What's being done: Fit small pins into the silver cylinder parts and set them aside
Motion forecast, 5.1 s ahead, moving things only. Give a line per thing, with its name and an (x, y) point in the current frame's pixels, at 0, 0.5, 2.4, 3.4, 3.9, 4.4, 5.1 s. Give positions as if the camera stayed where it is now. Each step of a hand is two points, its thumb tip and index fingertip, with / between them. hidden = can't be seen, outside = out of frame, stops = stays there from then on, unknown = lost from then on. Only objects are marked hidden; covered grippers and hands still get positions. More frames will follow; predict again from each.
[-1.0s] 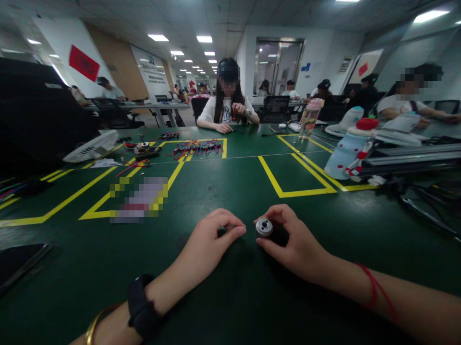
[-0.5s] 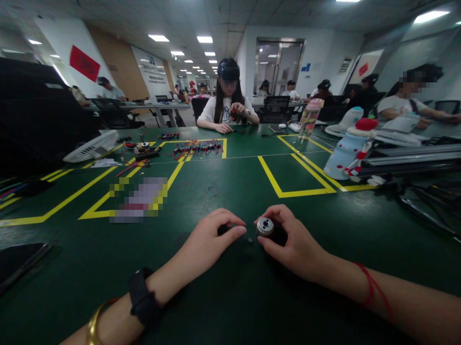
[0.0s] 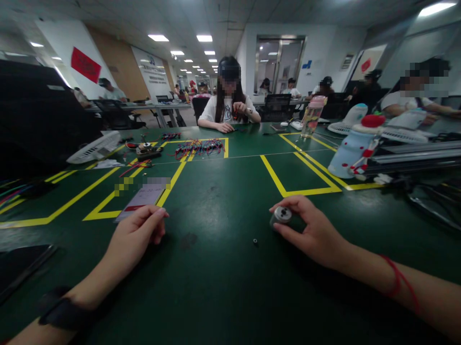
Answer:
silver metal cylinder: (281, 217) (381, 194) (379, 195) (378, 197) (270, 228) (262, 233) (262, 233)
small metal pin: (255, 241) (255, 241) (386, 186) hidden hidden (261, 228) (250, 239)
left hand: (166, 213)/(166, 221) (172, 213)/(172, 219) (177, 217)/(174, 224) (178, 217)/(175, 224) (178, 216)/(175, 223) (249, 236)/(261, 224) (245, 239)/(251, 237)
right hand: (278, 227)/(279, 208) (369, 194)/(389, 179) (392, 188)/(391, 186) (372, 194)/(388, 189) (278, 238)/(275, 219) (262, 250)/(262, 219) (263, 249)/(259, 224)

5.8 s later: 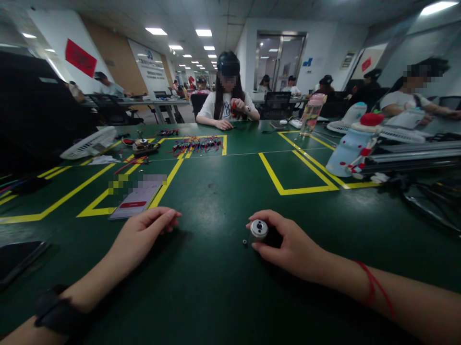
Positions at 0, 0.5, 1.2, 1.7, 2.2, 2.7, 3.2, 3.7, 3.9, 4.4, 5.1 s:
silver metal cylinder: (259, 230) (372, 193) (381, 196) (381, 196) (381, 196) (381, 196) (379, 196) (382, 196) (382, 196) (275, 221) (251, 234)
small metal pin: (244, 242) (244, 242) (244, 242) (330, 185) (389, 185) (386, 186) hidden hidden hidden hidden (252, 230)
left hand: (176, 211)/(180, 215) (178, 215)/(181, 219) (172, 213)/(176, 217) (174, 215)/(178, 218) (175, 216)/(178, 219) (174, 216)/(178, 219) (175, 216)/(178, 219) (174, 215)/(178, 219) (174, 216)/(178, 220) (175, 216)/(179, 220) (217, 223)/(223, 218)
right hand: (256, 248)/(249, 223) (356, 195)/(366, 187) (251, 247)/(242, 226) (334, 190)/(334, 188) (392, 186)/(396, 187) (388, 186)/(397, 189) (376, 198)/(386, 189) (373, 196)/(387, 188) (371, 196)/(386, 186) (281, 229)/(275, 209) (253, 257)/(248, 221)

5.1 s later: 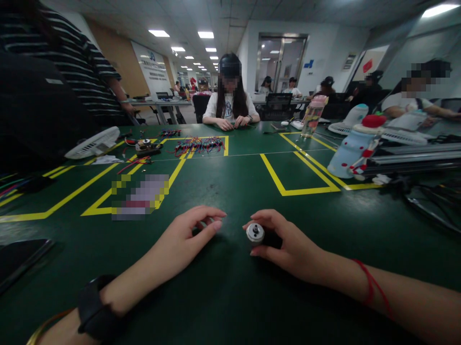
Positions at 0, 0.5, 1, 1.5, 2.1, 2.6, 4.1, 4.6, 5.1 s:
silver metal cylinder: (255, 234) (255, 235) (263, 231) (262, 231) (386, 197) (381, 198) stops
small metal pin: (255, 230) (246, 221) (246, 244) (246, 244) (246, 244) (246, 244) (391, 188) hidden hidden
left hand: (220, 223)/(227, 218) (244, 224)/(251, 225) (246, 247)/(253, 235) (173, 210)/(180, 211) (177, 212)/(182, 215) (177, 214)/(182, 218) (182, 217)/(185, 221) stops
right hand: (256, 257)/(251, 221) (257, 254)/(254, 230) (262, 247)/(258, 226) (263, 243)/(257, 221) (376, 196)/(385, 189) (252, 253)/(244, 233) (392, 190)/(400, 191) (381, 191)/(391, 189) (374, 194)/(391, 189)

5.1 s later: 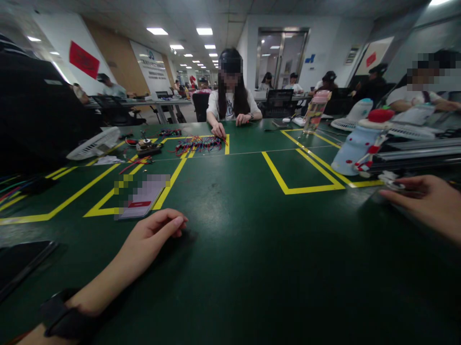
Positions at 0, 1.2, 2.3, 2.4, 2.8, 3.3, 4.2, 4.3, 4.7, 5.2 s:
silver metal cylinder: (387, 194) (262, 229) (261, 231) (263, 229) (266, 228) (266, 228) (391, 193) stops
small metal pin: hidden hidden (261, 219) (250, 217) (256, 240) (252, 242) (252, 242) (252, 242) (249, 242) (387, 181)
left hand: (183, 220)/(186, 224) (185, 220)/(188, 224) (255, 217)/(261, 220) (248, 217)/(253, 219) (254, 243)/(257, 242) (191, 210)/(192, 211) (178, 215)/(175, 216) stops
right hand: (381, 192)/(398, 186) (264, 246)/(260, 223) (262, 248)/(259, 214) (264, 244)/(261, 211) (268, 242)/(263, 210) (267, 242)/(261, 214) (377, 193)/(397, 176) (358, 197)/(365, 177) (253, 245)/(250, 243) (392, 185)/(395, 183)

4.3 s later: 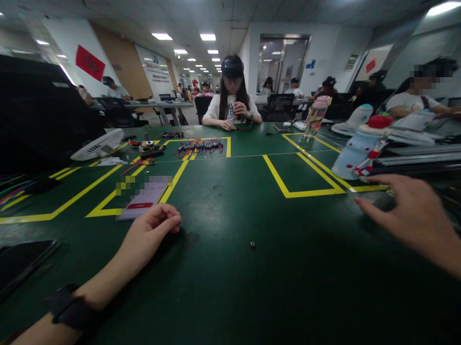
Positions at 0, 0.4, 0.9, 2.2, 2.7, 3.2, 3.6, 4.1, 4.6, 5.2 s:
silver metal cylinder: (385, 201) (385, 201) (385, 201) (386, 201) (389, 200) (293, 218) (260, 230) (261, 233) (267, 230) (268, 232)
small metal pin: (252, 245) (249, 245) (386, 186) hidden hidden hidden hidden hidden (256, 244) (252, 245)
left hand: (181, 217)/(177, 218) (180, 219)/(177, 220) (182, 218)/(179, 219) (181, 220)/(178, 220) (182, 220)/(178, 220) (183, 220)/(179, 221) (188, 222)/(186, 222) (264, 228)/(271, 228) (254, 249)/(260, 246) (199, 217)/(199, 227)
right hand: (357, 201)/(365, 182) (254, 248)/(251, 246) (391, 190)/(394, 187) (386, 200)/(399, 195) (386, 200)/(401, 195) (299, 228)/(295, 205) (265, 248)/(259, 226) (261, 250)/(260, 220) (267, 245)/(262, 221) (267, 245)/(260, 221)

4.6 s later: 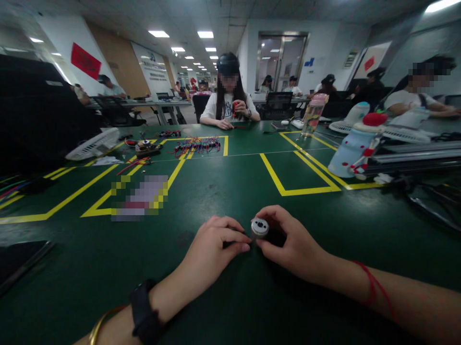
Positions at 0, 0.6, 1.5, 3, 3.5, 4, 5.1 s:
silver metal cylinder: (259, 229) (260, 231) (379, 201) (379, 201) (379, 201) (380, 196) hidden
small metal pin: (251, 243) (246, 244) (246, 244) hidden (393, 189) hidden hidden
left hand: (248, 248)/(254, 245) (193, 217)/(195, 226) (176, 214)/(177, 226) (179, 223)/(179, 235) (180, 223)/(180, 234) (178, 224)/(179, 235) (183, 223)/(183, 234)
right hand: (262, 243)/(257, 220) (261, 244)/(254, 220) (351, 206)/(358, 187) unknown

